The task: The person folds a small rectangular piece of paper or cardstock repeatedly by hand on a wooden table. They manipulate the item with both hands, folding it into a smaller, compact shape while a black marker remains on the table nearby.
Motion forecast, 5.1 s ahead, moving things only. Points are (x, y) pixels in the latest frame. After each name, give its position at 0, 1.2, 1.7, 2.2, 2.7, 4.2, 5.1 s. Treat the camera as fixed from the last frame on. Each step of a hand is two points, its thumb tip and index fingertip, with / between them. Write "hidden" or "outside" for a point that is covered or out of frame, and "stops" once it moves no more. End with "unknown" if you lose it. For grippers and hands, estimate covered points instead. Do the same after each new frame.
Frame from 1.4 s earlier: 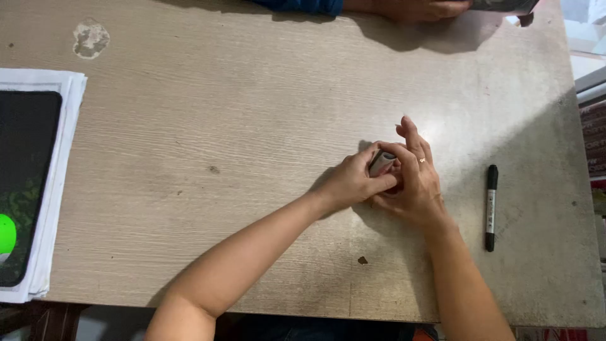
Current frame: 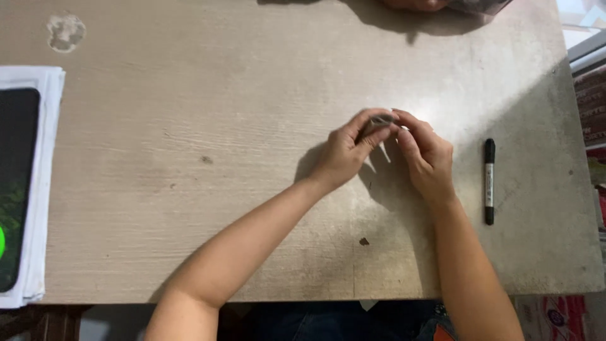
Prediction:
folded pinkish-brown banknote: (377, 125) (392, 147) (398, 137) (401, 138) (389, 122) (372, 136) (378, 132)
left hand: (386, 132)/(395, 119) (393, 155)/(410, 130) (404, 144)/(396, 132) (407, 143)/(406, 124) (394, 131)/(398, 119) (373, 133)/(372, 130) (372, 136)/(374, 132)
right hand: (399, 134)/(399, 113) (408, 136)/(402, 108) (421, 135)/(396, 117) (418, 128)/(393, 118) (387, 148)/(382, 122) (360, 161)/(384, 112) (371, 149)/(375, 125)

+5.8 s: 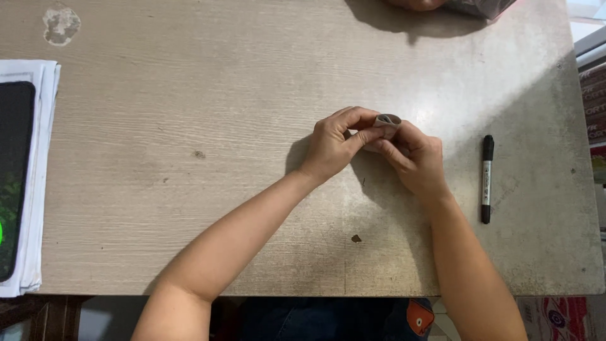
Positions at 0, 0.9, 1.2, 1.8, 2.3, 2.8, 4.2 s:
left hand: (380, 131)/(383, 123) (376, 124)/(374, 120) (380, 129)/(380, 118) (373, 137)/(388, 127) (385, 147)/(388, 126) (374, 126)/(372, 117) (380, 147)/(380, 137)
right hand: (376, 141)/(378, 128) (380, 141)/(375, 131) (385, 139)/(378, 126) (406, 129)/(384, 115) (406, 128)/(383, 115) (385, 138)/(383, 116) (397, 132)/(399, 126)

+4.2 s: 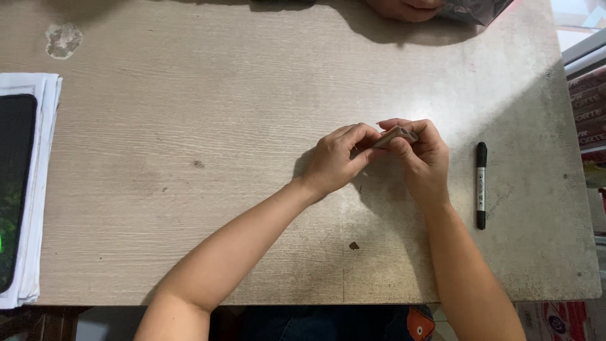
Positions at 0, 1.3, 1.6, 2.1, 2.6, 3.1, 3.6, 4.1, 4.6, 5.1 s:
folded pinkish-brown banknote: (392, 138) (374, 139) (379, 142) (378, 140) (378, 141) (386, 149) (382, 149) (381, 148) (378, 144) (376, 146)
left hand: (379, 153)/(379, 143) (370, 141)/(369, 134) (373, 140)/(369, 140) (383, 153)/(381, 118) (372, 140)/(371, 134) (379, 150)/(381, 147) (375, 151)/(375, 146) (374, 149)/(374, 142) stops
right hand: (396, 138)/(398, 133) (378, 141)/(380, 130) (386, 142)/(386, 134) (399, 135)/(395, 131) (428, 139)/(420, 133) outside outside outside (569, 152)/(594, 135) (446, 120)/(450, 103)

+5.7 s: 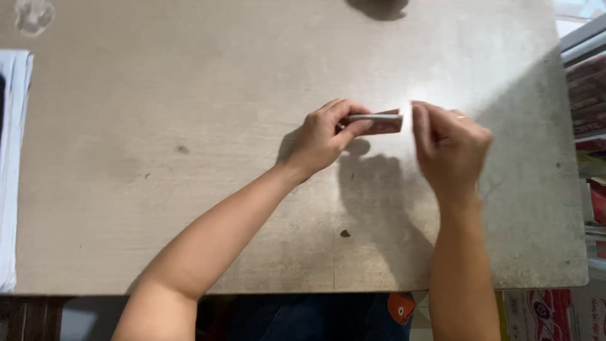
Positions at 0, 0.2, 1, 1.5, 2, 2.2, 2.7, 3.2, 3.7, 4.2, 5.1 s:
folded pinkish-brown banknote: (376, 122) (377, 124) (389, 121) (391, 126) (386, 122) (385, 123) (389, 125) (391, 124) (387, 122) (389, 128) (384, 116)
left hand: (369, 122)/(369, 119) (369, 125)/(369, 120) (381, 114)/(381, 111) (387, 126)/(381, 122) (377, 126)/(378, 124) (376, 130)/(380, 123) (372, 133)/(374, 127) (376, 133)/(375, 129) (362, 129)/(372, 132) (373, 136)/(376, 135) (375, 123)/(373, 112)
right hand: (416, 105)/(417, 100) (422, 110)/(420, 106) (410, 113)/(402, 117) (410, 118)/(407, 121) (396, 123)/(397, 112) (394, 120)/(393, 114) (378, 127)/(387, 115) (379, 130)/(385, 116) (383, 131)/(378, 120) (383, 131)/(384, 117) (395, 141)/(403, 99)

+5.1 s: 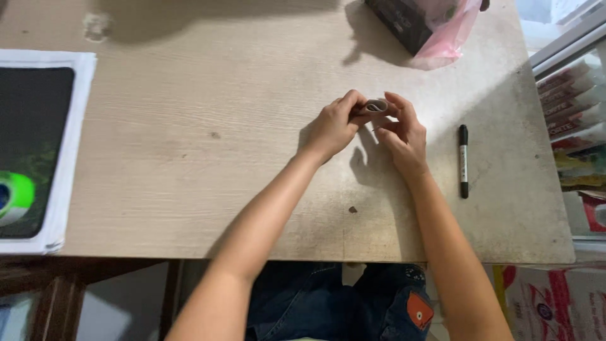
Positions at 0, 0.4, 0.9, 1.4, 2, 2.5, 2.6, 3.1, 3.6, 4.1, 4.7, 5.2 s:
folded pinkish-brown banknote: (373, 108) (371, 88) (375, 90) (386, 93) (385, 97) (385, 97) (385, 100) (389, 102) (389, 101) (387, 108) (392, 105) (387, 109)
left hand: (366, 115)/(364, 105) (375, 93)/(362, 83) (380, 99)/(371, 84) (387, 100)/(378, 100) (385, 110)/(384, 70) (380, 96)/(380, 96) (379, 98)/(380, 100) (381, 100)/(378, 101) (379, 106)/(380, 100) (376, 114)/(377, 112) (376, 119)/(377, 114) (387, 125)/(385, 113)
right hand: (383, 129)/(388, 94) (375, 117)/(391, 93) (374, 131)/(389, 105) (424, 79)/(398, 71) (395, 89)/(387, 89) (396, 90)/(387, 88) (391, 93)/(384, 90) (391, 93)/(387, 91) (392, 94)/(387, 93) (391, 97)/(389, 98) (394, 95)/(388, 96) (399, 92)/(390, 98)

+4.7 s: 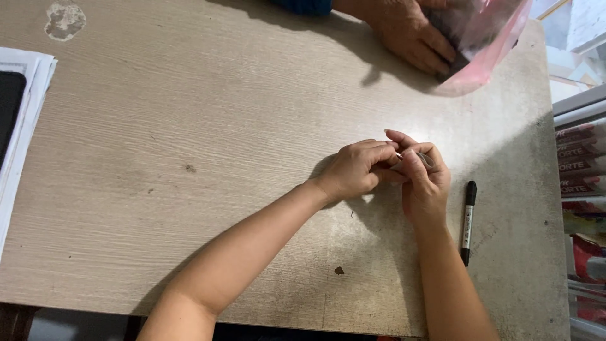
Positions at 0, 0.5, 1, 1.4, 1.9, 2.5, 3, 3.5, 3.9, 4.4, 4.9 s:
folded pinkish-brown banknote: (409, 161) (403, 164) (413, 159) (405, 155) (402, 156) (399, 155) (398, 143) (404, 149) (415, 148) (409, 151) (399, 151)
left hand: (388, 171)/(390, 168) (400, 180)/(399, 166) (395, 165)/(407, 147) (394, 158)/(400, 150) (390, 155)/(399, 148) (397, 158)/(403, 143) (387, 145)/(389, 144) (390, 152)/(389, 149) (400, 177)/(395, 147) (393, 169)/(394, 149) (388, 163)/(399, 136)
right hand: (413, 152)/(406, 152) (419, 149)/(408, 153) (413, 154)/(406, 150) (410, 156)/(403, 138) (417, 153)/(409, 131) (428, 147)/(410, 130) (412, 151)/(393, 136) (405, 153)/(401, 142) (414, 146)/(407, 140) (407, 148)/(410, 135) (391, 155)/(401, 135)

